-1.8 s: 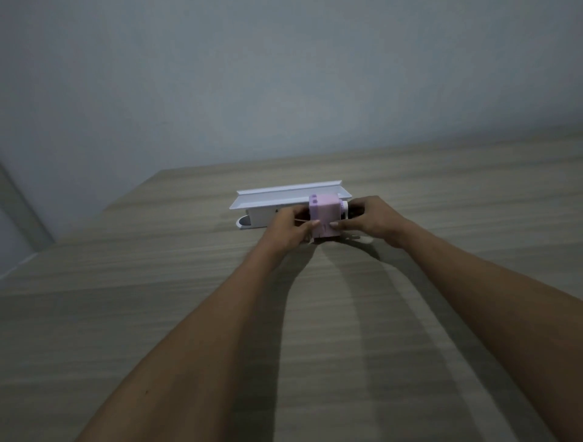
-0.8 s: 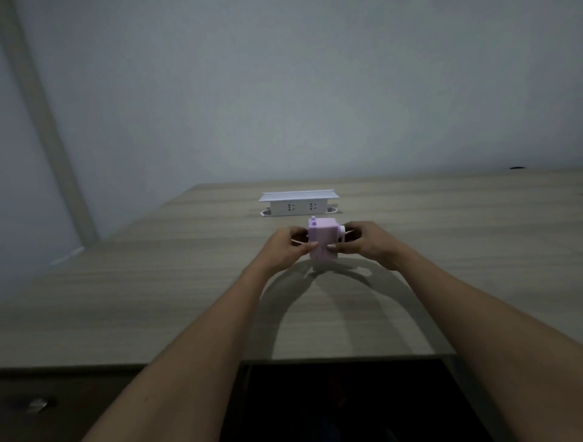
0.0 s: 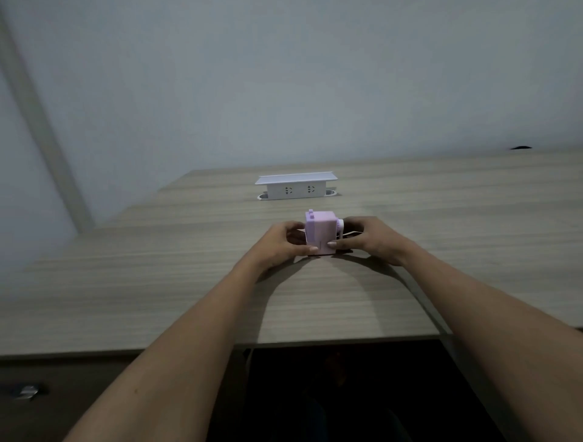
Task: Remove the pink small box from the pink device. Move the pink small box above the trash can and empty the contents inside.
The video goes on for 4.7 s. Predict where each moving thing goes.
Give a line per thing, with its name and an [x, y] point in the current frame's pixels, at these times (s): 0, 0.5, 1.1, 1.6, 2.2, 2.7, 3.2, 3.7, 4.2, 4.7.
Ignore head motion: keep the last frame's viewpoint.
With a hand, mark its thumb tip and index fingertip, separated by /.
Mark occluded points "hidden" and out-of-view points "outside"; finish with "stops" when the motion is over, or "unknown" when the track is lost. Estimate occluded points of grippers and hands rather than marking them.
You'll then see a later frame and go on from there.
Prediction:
small pink shavings box: [314, 247] [299, 244] [283, 198] [391, 170] outside outside outside outside outside outside
left hand: [313, 254]/[312, 232] [291, 257]/[281, 233] [278, 211]/[267, 190] [384, 185]/[372, 160] outside outside outside outside outside outside
right hand: [334, 248]/[330, 233] [335, 248]/[331, 233] [331, 205]/[335, 187] [411, 178]/[402, 161] outside outside outside outside outside outside

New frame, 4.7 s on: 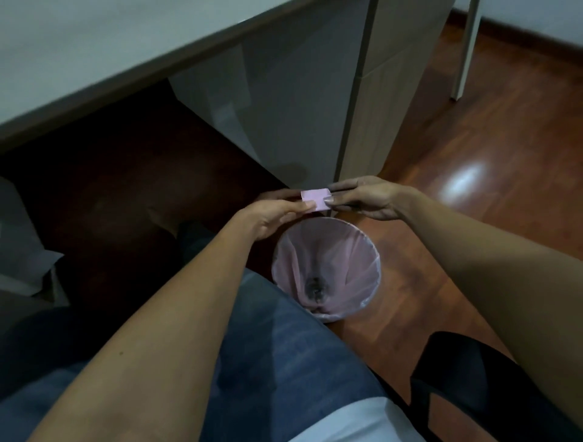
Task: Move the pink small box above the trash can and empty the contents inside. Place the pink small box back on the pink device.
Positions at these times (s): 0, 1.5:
small pink shavings box: [316, 200] outside
left hand: [311, 207]/[309, 198] outside
right hand: [329, 204]/[323, 192] outside

